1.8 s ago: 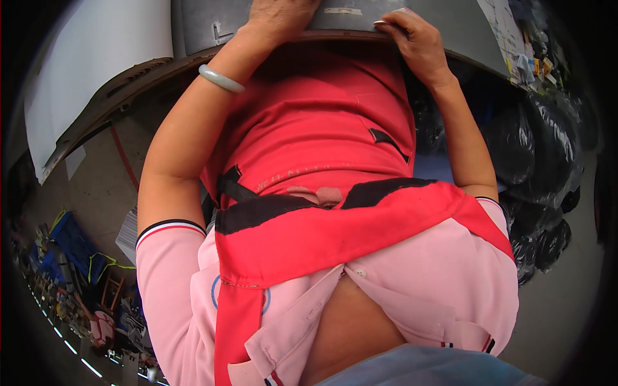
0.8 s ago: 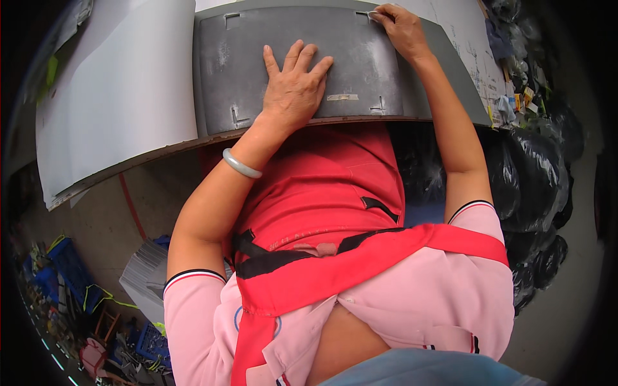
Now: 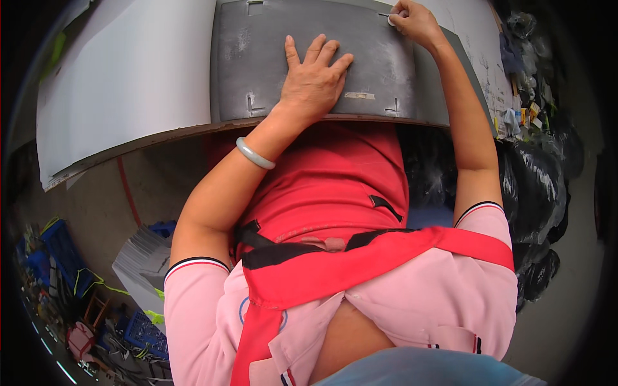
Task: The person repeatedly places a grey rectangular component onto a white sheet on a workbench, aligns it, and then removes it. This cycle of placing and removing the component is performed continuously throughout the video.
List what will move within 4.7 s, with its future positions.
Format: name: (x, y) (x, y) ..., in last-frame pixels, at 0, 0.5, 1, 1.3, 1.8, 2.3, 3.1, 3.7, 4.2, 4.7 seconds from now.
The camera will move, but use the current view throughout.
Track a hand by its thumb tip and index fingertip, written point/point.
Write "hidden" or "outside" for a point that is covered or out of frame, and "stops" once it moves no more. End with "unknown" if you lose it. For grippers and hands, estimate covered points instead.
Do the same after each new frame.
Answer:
grey template with corner slots: (317, 60) (317, 60) (317, 60) (317, 60) (317, 60) (317, 60) (317, 60) (366, 79) (484, 73) (490, 75)
white marking chalk: (391, 19) outside outside (261, 4) (262, 85) (260, 90) (411, 42) (505, 71) (511, 84) (511, 85)
grey sheet with white backing: (430, 82) (430, 82) (430, 82) (430, 82) (430, 82) (430, 82) (430, 82) (430, 82) (430, 82) (341, 59)
left hand: (341, 72)/(348, 56) (345, 74)/(351, 58) (347, 73)/(353, 56) (347, 74)/(353, 57) (348, 68)/(351, 49) (355, 71)/(357, 47) (344, 68)/(346, 50) (352, 130)/(346, 121) (317, 99)/(322, 95) (416, 107)/(424, 104)
right hand: (394, 17)/(397, 16) outside outside outside (262, 78)/(270, 73) (266, 60)/(277, 47) (409, 43)/(409, 46) (501, 78)/(499, 67) (510, 87)/(501, 71) (512, 94)/(502, 73)

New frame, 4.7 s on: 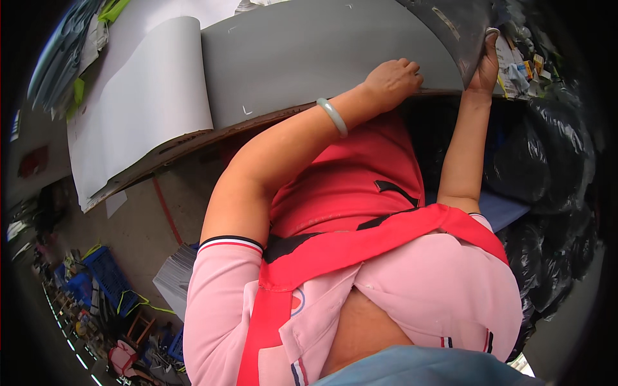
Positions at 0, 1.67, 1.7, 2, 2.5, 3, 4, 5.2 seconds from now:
grey template with corner slots: (459, 24) (305, 76) (303, 77) (304, 81) (305, 84) (306, 79) (293, 61) (293, 61)
white marking chalk: (492, 31) hidden hidden hidden hidden hidden (381, 77) (374, 18)
grey sheet with white backing: (323, 58) (145, 107) stops
left hand: (407, 84)/(415, 79) (256, 110)/(252, 96) (270, 112)/(266, 97) (267, 112)/(262, 102) (267, 113)/(260, 105) (264, 113)/(259, 105) (323, 56)/(323, 49) (322, 63)/(326, 46)
right hand: (497, 40)/(479, 22) (382, 26)/(385, 31) (377, 27)/(381, 31) (377, 29)/(380, 33) (377, 33)/(381, 37) (374, 34)/(382, 36) (382, 79)/(380, 76) (374, 20)/(375, 20)

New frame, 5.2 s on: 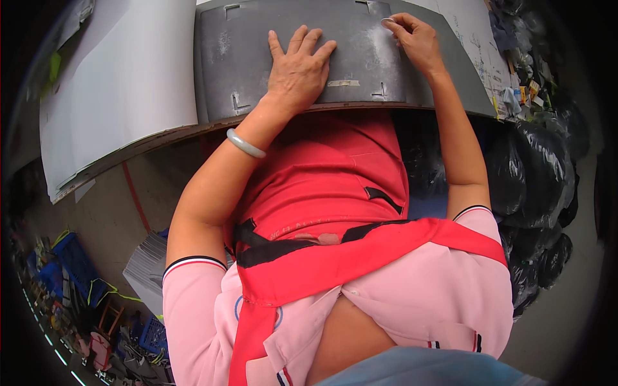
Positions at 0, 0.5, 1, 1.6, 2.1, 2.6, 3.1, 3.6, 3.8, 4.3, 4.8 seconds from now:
grey template with corner slots: (299, 53) (299, 53) (299, 53) (299, 53) (299, 53) (299, 53) (299, 53) (299, 53) (299, 53) (306, 55) (392, 56)
white marking chalk: (387, 20) outside outside (234, 4) (240, 8) (251, 89) (250, 86) (273, 54) (381, 25) (396, 29) (466, 27)
grey sheet with white backing: (425, 82) (425, 82) (425, 82) (425, 82) (425, 82) (425, 82) (425, 82) (425, 82) (425, 82) (425, 82) (324, 81)
left hand: (324, 59)/(332, 42) (325, 63)/(332, 45) (327, 61)/(334, 44) (333, 61)/(336, 44) (334, 63)/(334, 49) (342, 64)/(343, 41) (343, 58)/(343, 34) (345, 51)/(344, 38) (334, 54)/(334, 38) (365, 110)/(375, 100) (297, 96)/(300, 84)
right hand: (387, 23)/(387, 23) outside/(372, 1) outside (233, 2)/(238, 1) outside (247, 84)/(255, 83) (257, 84)/(259, 66) (274, 63)/(272, 51) (377, 24)/(385, 23) (399, 35)/(394, 29) (470, 32)/(456, 20)

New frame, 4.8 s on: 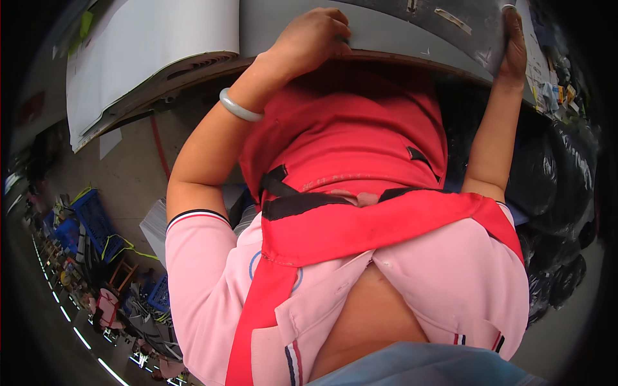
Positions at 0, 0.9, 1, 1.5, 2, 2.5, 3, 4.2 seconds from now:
grey template with corner slots: (439, 14) (413, 22) (414, 25) (415, 29) (411, 31) (410, 31) (409, 22) outside
grey sheet with white backing: (372, 34) (377, 38) (377, 38) (375, 39) (368, 39) (367, 40) (377, 38) outside
left hand: (344, 46)/(347, 35) (359, 31)/(354, 28) (358, 42)/(354, 35) (348, 46)/(346, 41) (339, 47)/(336, 40) (335, 46)/(333, 41) (330, 48)/(350, 37) unknown
right hand: (511, 12)/outside (498, 11)/(487, 1) (497, 10)/outside (490, 11)/(479, 0) (489, 13)/(477, 2) (486, 15)/(475, 4) (497, 22)/(482, 7) (507, 61)/(491, 44)

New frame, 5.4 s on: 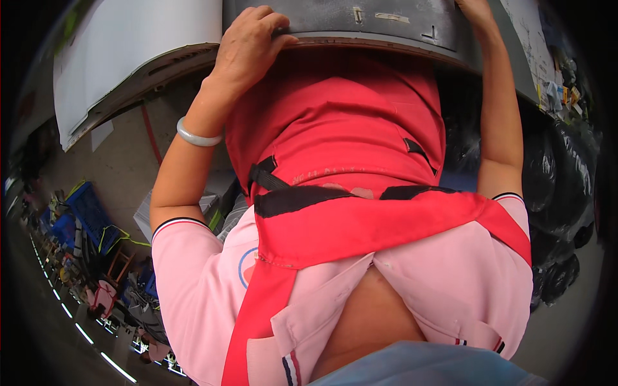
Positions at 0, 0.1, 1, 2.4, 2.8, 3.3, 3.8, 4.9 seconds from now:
white marking chalk: hidden hidden hidden (430, 39) (434, 44) outside outside outside
left hand: (293, 37)/(284, 23) (291, 36)/(281, 25) (290, 36)/(278, 28) (376, 1)/outside outside (373, 9)/outside (374, 9)/outside (379, 9)/outside
right hand: outside outside outside (431, 41)/(434, 38) (432, 41)/(436, 38) outside outside outside

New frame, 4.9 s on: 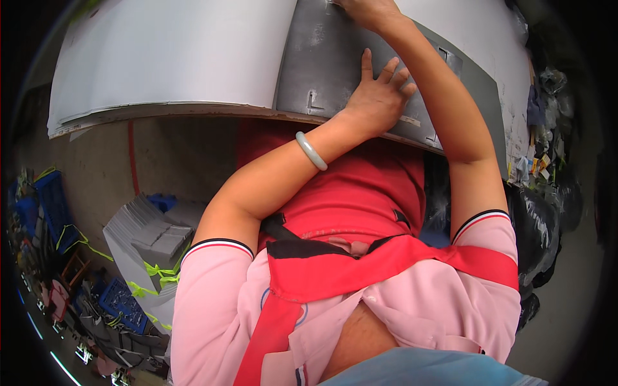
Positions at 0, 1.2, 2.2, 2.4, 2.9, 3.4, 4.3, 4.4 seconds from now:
grey template with corner slots: (365, 72) (365, 72) (365, 72) (374, 60) (414, 77) (405, 67) (415, 72) (413, 74)
white marking chalk: (335, 3) (318, 84) (469, 78) (461, 75) hidden hidden (484, 129) (485, 127)
grey sheet with white backing: (480, 101) (480, 101) (480, 101) (480, 101) (371, 89) (353, 80) (195, 23) (173, 30)
left hand: (401, 99)/(411, 84) (412, 100)/(414, 77) (405, 91)/(411, 75) (419, 150)/(435, 147) (354, 112)/(361, 99) (466, 127)/(471, 122) unknown
right hand: outside (320, 87)/(327, 72) (465, 76)/(462, 75) (461, 81)/(455, 76) (471, 74)/(465, 65) (515, 108)/(495, 81) (483, 132)/(473, 115) (485, 130)/(473, 113)

